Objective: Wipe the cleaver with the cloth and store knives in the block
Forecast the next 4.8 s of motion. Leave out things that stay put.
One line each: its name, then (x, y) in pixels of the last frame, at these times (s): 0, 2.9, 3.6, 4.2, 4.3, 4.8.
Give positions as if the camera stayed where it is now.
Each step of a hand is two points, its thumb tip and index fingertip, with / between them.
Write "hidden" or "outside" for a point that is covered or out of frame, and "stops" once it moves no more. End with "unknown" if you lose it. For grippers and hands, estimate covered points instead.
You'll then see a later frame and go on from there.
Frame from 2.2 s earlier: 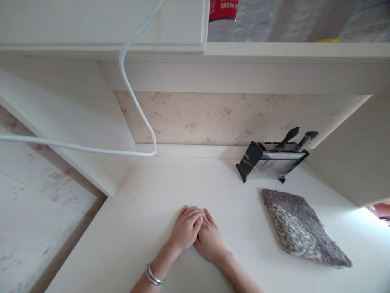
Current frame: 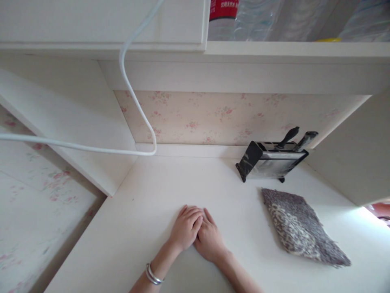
black and steel knife block: (271, 162) (205, 165) stops
black-handled honing steel: (284, 142) (284, 142) (284, 142) (207, 132) (208, 126) (222, 128)
right hand: (191, 232)/(186, 214) (226, 163)/(227, 152) (222, 212)/(218, 211) (226, 213)/(221, 212) stops

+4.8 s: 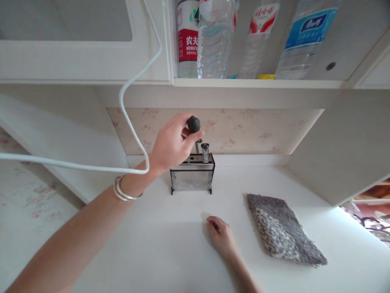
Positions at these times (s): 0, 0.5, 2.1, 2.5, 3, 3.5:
black-handled honing steel: (196, 140) (144, 207) (106, 253) stops
steel cleaver: (205, 154) (205, 154) (168, 161) (138, 225) (137, 241) (133, 241)
left hand: (201, 134)/(197, 125) (139, 240)/(146, 236) (101, 278)/(97, 273) (100, 280)/(96, 271) (96, 282)/(97, 272) (90, 279)/(92, 275)
right hand: (210, 223)/(206, 222) (211, 196)/(210, 193) (177, 174)/(175, 156) (143, 256)/(131, 258) (124, 290)/(118, 287) (134, 289)/(126, 291)

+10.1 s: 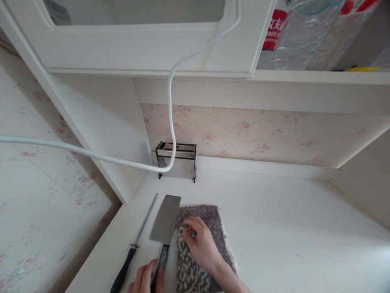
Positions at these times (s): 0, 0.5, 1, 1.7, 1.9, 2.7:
right hand: (189, 232)/(184, 225) (290, 231)/(286, 231) (271, 228)/(269, 230) (267, 229)/(265, 231) stops

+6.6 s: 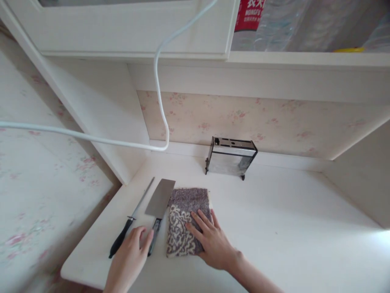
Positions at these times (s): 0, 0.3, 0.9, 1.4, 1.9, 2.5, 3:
steel cleaver: (160, 205) (159, 207) (186, 205) (202, 208) (208, 200) (212, 232) hidden
gray patterned cloth: (188, 221) (208, 211) (232, 226) (227, 234) (214, 225) (234, 210) (265, 204)
left hand: (152, 235)/(147, 233) (157, 233)/(154, 233) (186, 247)/(183, 242) (207, 258)/(201, 238) (202, 270)/(205, 240) (193, 285)/(201, 270) unknown
right hand: (197, 254)/(186, 225) (224, 230)/(217, 209) (242, 223)/(231, 222) (229, 226)/(215, 227) (204, 233)/(201, 226) (230, 203)/(228, 205) (272, 203)/(266, 197)

